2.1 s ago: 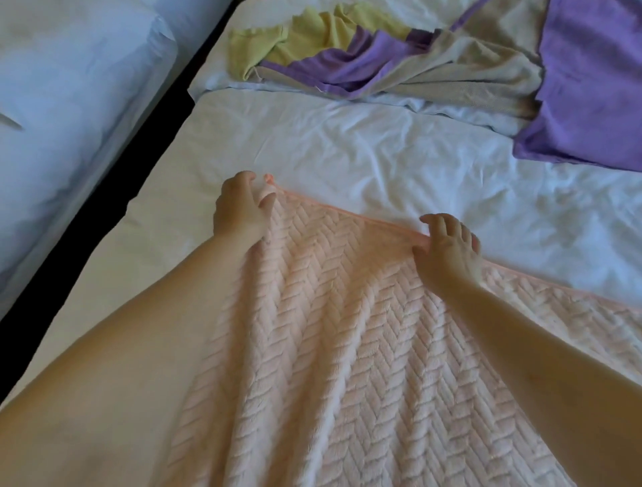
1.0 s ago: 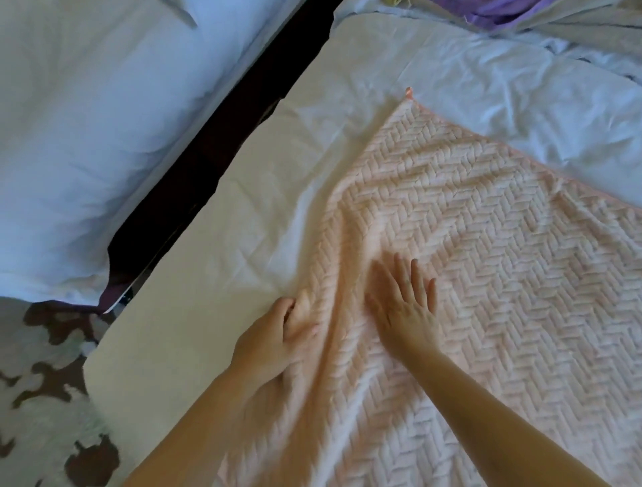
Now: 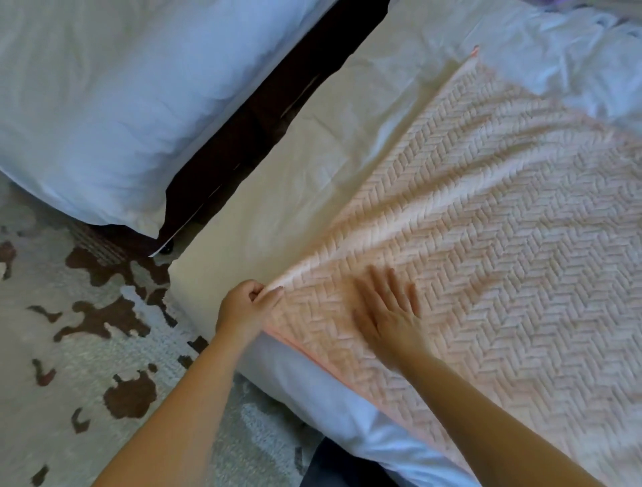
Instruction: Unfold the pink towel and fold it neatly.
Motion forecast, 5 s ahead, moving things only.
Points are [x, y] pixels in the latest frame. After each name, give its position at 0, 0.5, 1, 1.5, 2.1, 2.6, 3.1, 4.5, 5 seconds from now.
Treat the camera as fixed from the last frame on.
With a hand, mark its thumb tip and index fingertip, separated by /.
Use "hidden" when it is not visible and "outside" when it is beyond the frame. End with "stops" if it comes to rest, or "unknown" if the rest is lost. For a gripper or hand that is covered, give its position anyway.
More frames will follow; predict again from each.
pink herringbone towel: [502, 276] [554, 343] [567, 346] [625, 319] [622, 228] [573, 219] [564, 208] [534, 181] [564, 177]
left hand: [283, 289]/[272, 298] [392, 409]/[395, 362] outside/[524, 465] [487, 410]/[495, 391] outside [637, 111]/[631, 115] [578, 137]/[573, 116] [419, 117]/[405, 129] [415, 132]/[402, 144]
right hand: [358, 306]/[363, 272] [480, 442]/[488, 396] outside outside outside outside outside [510, 62]/[505, 65] [484, 128]/[499, 103]

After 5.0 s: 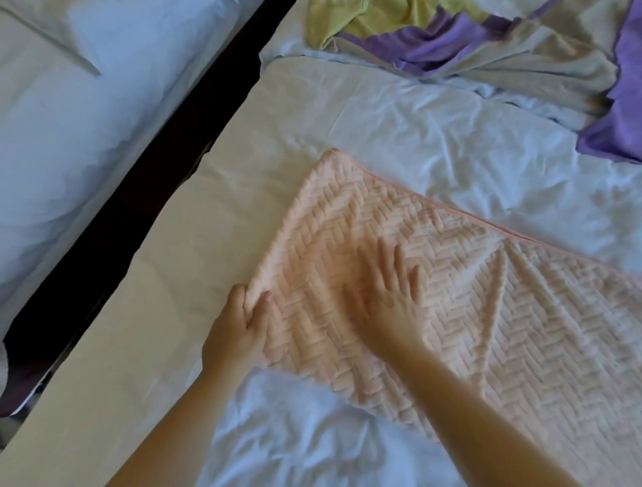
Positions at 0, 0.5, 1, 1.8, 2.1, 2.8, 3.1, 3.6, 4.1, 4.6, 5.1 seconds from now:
pink herringbone towel: [461, 321] [464, 336] [464, 336] [464, 336] [523, 351] [580, 368] [580, 368] [630, 417] [600, 381] [439, 320] [416, 315]
left hand: [266, 292]/[254, 308] [396, 346]/[398, 309] [460, 372]/[456, 333] [595, 302]/[596, 266] [567, 256]/[561, 249] [543, 287]/[530, 250] [567, 394]/[567, 351] outside outside [488, 294]/[460, 260] [470, 251]/[453, 256]
right hand: [350, 281]/[365, 241] [461, 359]/[478, 320] outside outside outside outside outside outside outside [448, 431]/[433, 406] [481, 461]/[493, 402]

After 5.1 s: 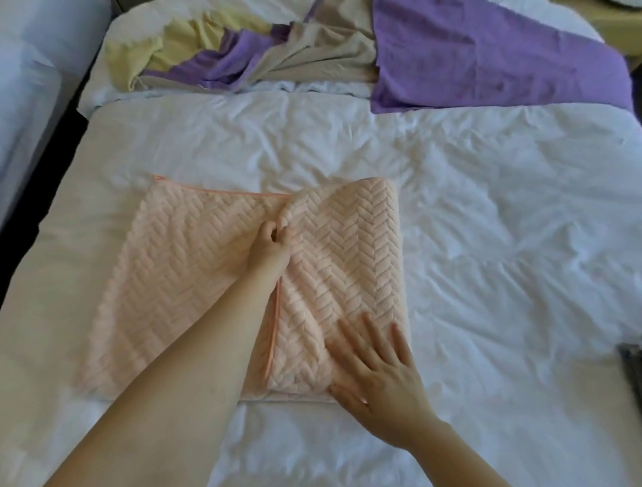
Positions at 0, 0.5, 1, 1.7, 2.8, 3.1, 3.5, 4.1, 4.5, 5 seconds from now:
pink herringbone towel: [271, 291] [260, 286] [259, 292] [269, 308] [345, 285] [345, 285] [355, 287] [346, 283] [347, 288] [372, 355]
left hand: [291, 221]/[286, 230] [283, 279]/[268, 264] [286, 337]/[270, 301] [193, 323]/[176, 289] [327, 266]/[299, 227] [341, 246]/[326, 211] [352, 251]/[339, 218] [303, 310]/[278, 275] [304, 333]/[265, 304] [328, 402]/[324, 381]
right hand: [331, 386]/[332, 335] [335, 389]/[336, 335] [352, 362]/[361, 317] [307, 325]/[302, 315] [386, 256]/[402, 249] [377, 204]/[389, 208] [400, 196]/[425, 186] [395, 308]/[416, 309] [405, 357]/[418, 356] [461, 423]/[433, 434]

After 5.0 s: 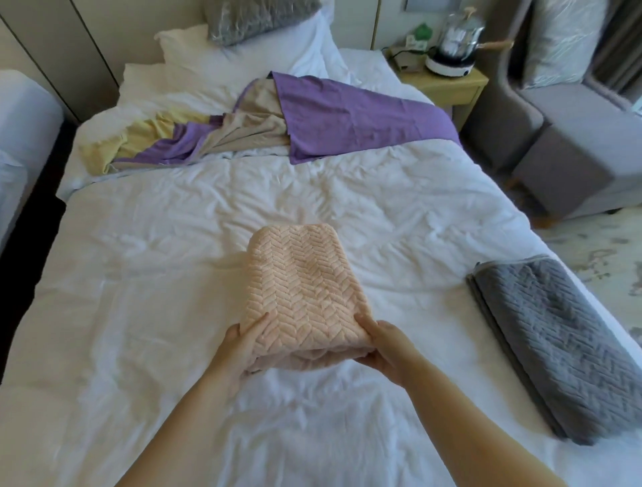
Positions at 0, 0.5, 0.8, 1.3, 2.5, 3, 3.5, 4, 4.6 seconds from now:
pink herringbone towel: [304, 296] [494, 283] [600, 215] outside [604, 344] [599, 334] [607, 334] [607, 334] [596, 334]
left hand: [277, 312]/[278, 317] [438, 245]/[432, 264] [549, 188]/[529, 197] outside [533, 288]/[495, 306] [520, 290]/[498, 294] [548, 278]/[525, 251] [549, 284]/[520, 258] [616, 366]/[559, 337]
right hand: [355, 315]/[347, 333] [568, 262]/[546, 271] outside/[638, 206] outside [620, 284]/[596, 291] [609, 284]/[588, 290] [579, 267]/[568, 243] [576, 275]/[567, 251] outside

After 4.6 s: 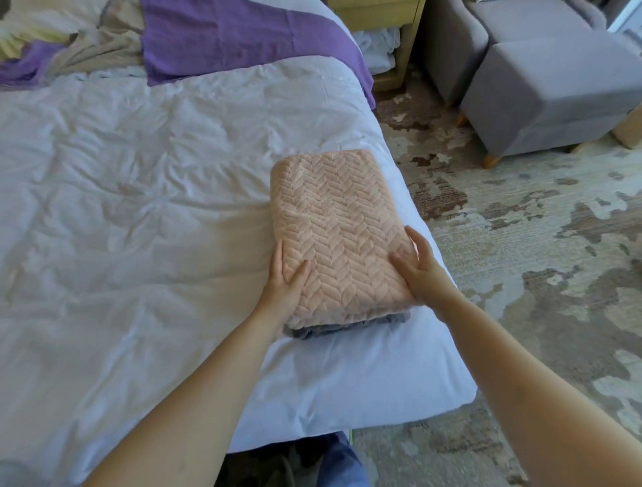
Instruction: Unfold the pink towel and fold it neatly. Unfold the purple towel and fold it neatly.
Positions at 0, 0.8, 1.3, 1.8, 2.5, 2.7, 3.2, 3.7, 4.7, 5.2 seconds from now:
pink herringbone towel: [338, 238] [321, 187] stops
purple towel with yellow end and beige back: [166, 42] [166, 42] [166, 42] [166, 42] [166, 42] [166, 42] [185, 57] [158, 53] outside outside
left hand: [310, 260]/[282, 237] [346, 302]/[331, 265] [281, 215]/[276, 207] [132, 210]/[124, 195] [150, 135]/[144, 125] [153, 140]/[146, 131] [153, 140]/[145, 129] [165, 136]/[156, 117] unknown
right hand: [390, 251]/[402, 226] [365, 286]/[378, 252] [368, 202]/[363, 197] [209, 172]/[204, 173] [179, 112]/[177, 109] [168, 99]/[166, 91] [169, 96]/[171, 92] [190, 132]/[186, 132] outside unknown

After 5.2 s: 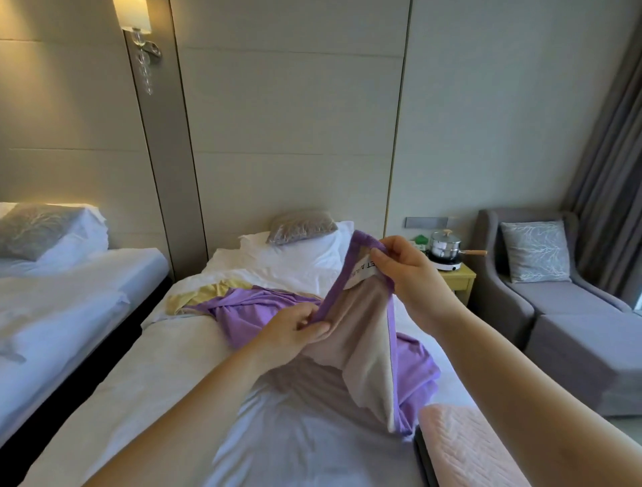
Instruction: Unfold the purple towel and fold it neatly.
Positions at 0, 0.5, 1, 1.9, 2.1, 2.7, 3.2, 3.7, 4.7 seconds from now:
purple towel with yellow end and beige back: [341, 336] [384, 339] [349, 327] [277, 349] [294, 343] [298, 339] [293, 339] [275, 343] [293, 371]
left hand: [331, 327]/[322, 333] [395, 267]/[410, 272] [336, 344]/[324, 298] [272, 277]/[265, 282] [267, 331]/[257, 338] [287, 186]/[296, 186] [265, 153]/[271, 148] [247, 155]/[254, 154] [282, 277]/[293, 277]
right hand: [371, 253]/[369, 256] [397, 286]/[390, 270] [388, 235]/[373, 240] [296, 273]/[286, 278] [328, 240]/[307, 239] [296, 259]/[304, 267] [266, 283]/[293, 286] [267, 295]/[272, 290] [299, 277]/[290, 270]

